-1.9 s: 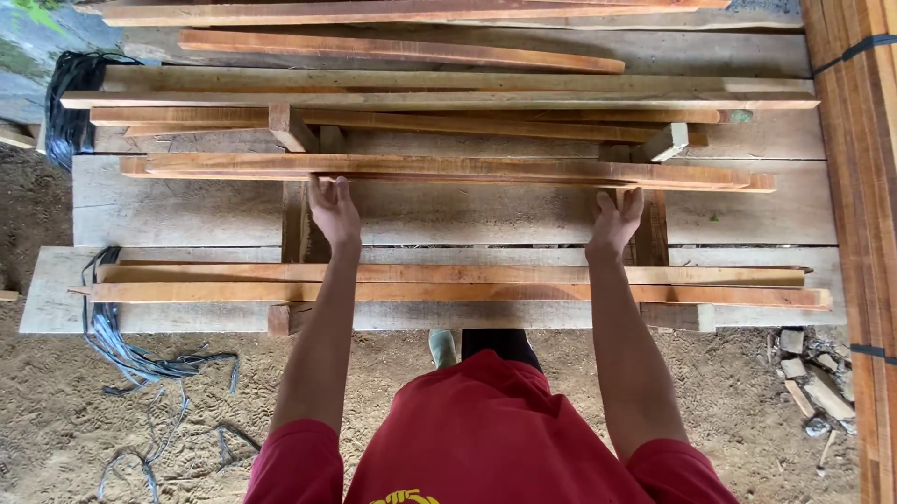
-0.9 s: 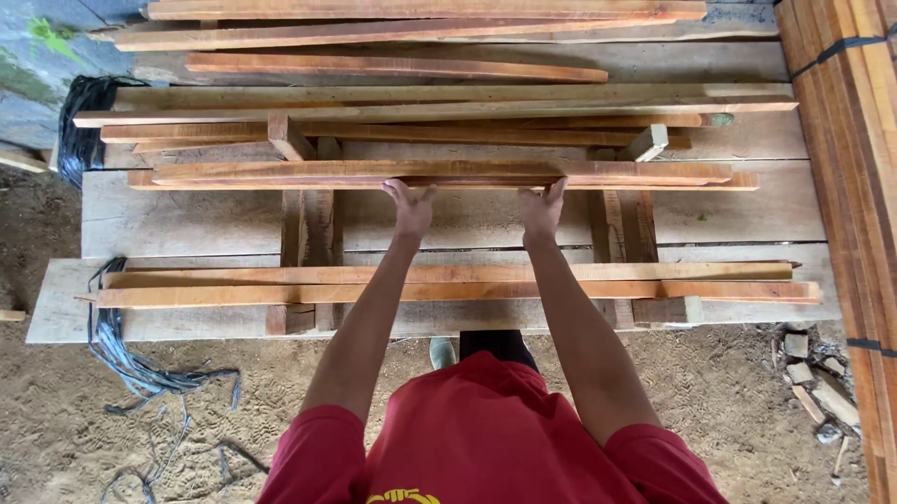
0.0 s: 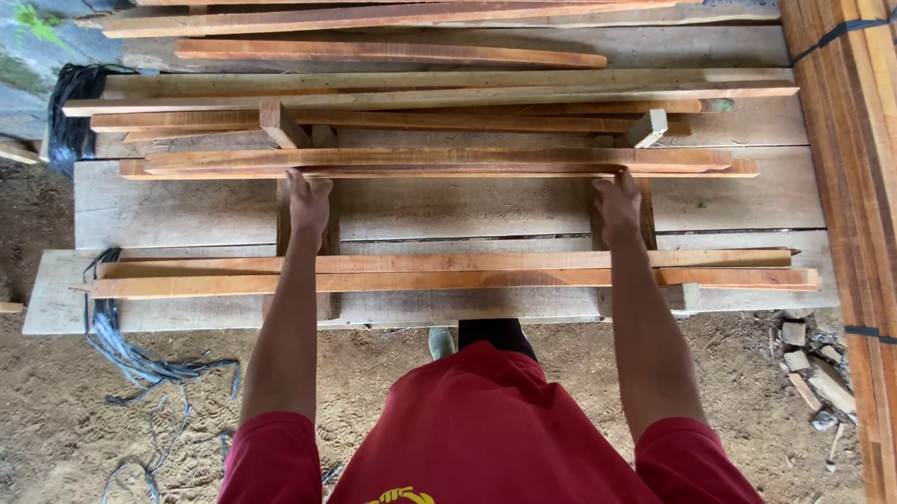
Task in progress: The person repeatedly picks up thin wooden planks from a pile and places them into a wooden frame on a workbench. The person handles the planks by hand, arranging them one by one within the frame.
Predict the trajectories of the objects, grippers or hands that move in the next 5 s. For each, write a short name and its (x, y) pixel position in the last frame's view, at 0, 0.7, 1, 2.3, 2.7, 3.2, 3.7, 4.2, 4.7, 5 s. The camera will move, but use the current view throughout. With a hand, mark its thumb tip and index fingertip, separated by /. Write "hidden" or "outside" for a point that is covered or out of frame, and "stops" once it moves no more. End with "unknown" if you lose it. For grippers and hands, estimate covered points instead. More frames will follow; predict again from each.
pale tan wooden plank: (446, 262) (445, 261) (433, 258) (428, 197) (428, 202) (435, 199) (430, 186) (429, 176) (427, 183) (432, 183)
left hand: (326, 177)/(285, 166) (406, 259)/(385, 261) (397, 264)/(377, 262) (405, 196)/(376, 183) (354, 203)/(324, 202) (350, 198)/(356, 205) (352, 182)/(362, 196) (447, 186)/(444, 146) (347, 206)/(337, 157) (346, 202)/(340, 158)
right hand: (594, 182)/(625, 165) (536, 231)/(552, 247) (523, 229)/(550, 262) (520, 173)/(545, 191) (577, 190)/(610, 203) (573, 194)/(566, 198) (568, 178)/(558, 197) (468, 195)/(470, 146) (580, 207)/(583, 154) (582, 203)/(584, 154)

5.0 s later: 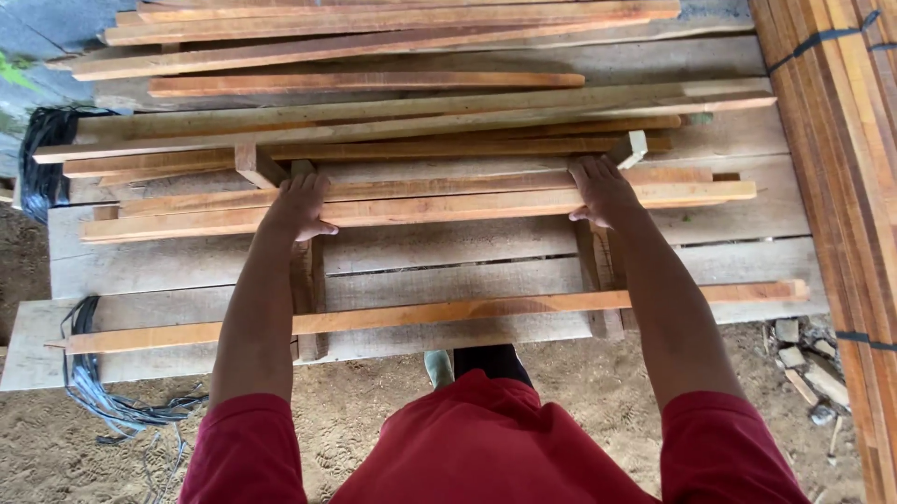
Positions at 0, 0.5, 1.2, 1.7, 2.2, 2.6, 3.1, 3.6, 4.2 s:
pale tan wooden plank: (419, 210) (425, 206) (414, 207) (392, 213) (398, 211) (388, 213) (419, 208) (426, 205) (424, 200)
left hand: (331, 233)/(322, 188) (393, 222)/(370, 169) (489, 211)/(492, 175) (502, 222)/(482, 181) (501, 218)/(486, 177) (501, 218)/(485, 177) (446, 215)/(453, 177) (374, 217)/(345, 178) (373, 211)/(323, 165)
right hand: (574, 220)/(572, 171) (575, 215)/(574, 164) (627, 208)/(625, 169) (619, 223)/(617, 185) (623, 217)/(621, 177) (609, 205)/(622, 167) (518, 226)/(532, 164) (515, 214)/(525, 168) (513, 209)/(553, 148)

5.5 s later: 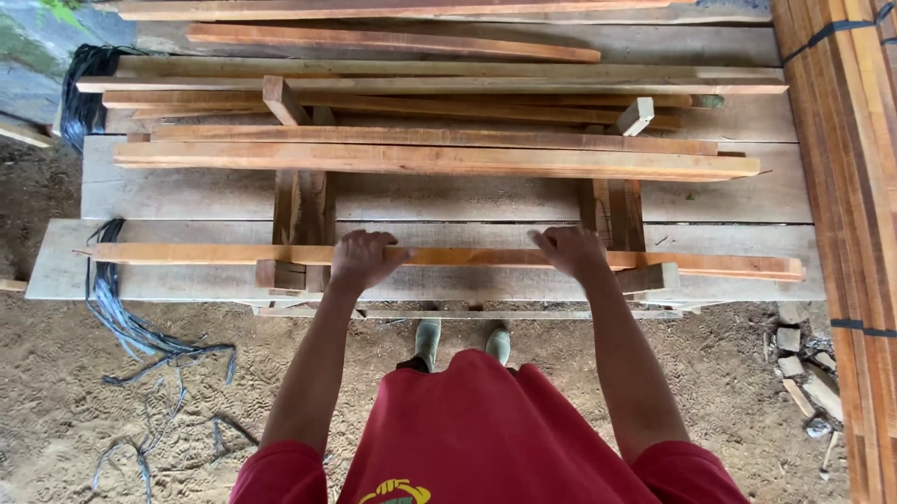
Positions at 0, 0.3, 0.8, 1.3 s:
orange plank with splintered tip: (446, 256) (440, 251) (430, 206) (431, 199)
left hand: (413, 255)/(390, 245) (385, 262)/(384, 238) (381, 217)/(380, 196) (380, 212)/(373, 172)
right hand: (535, 238)/(548, 250) (536, 269)/(539, 248) (534, 220)/(536, 203) (510, 216)/(530, 169)

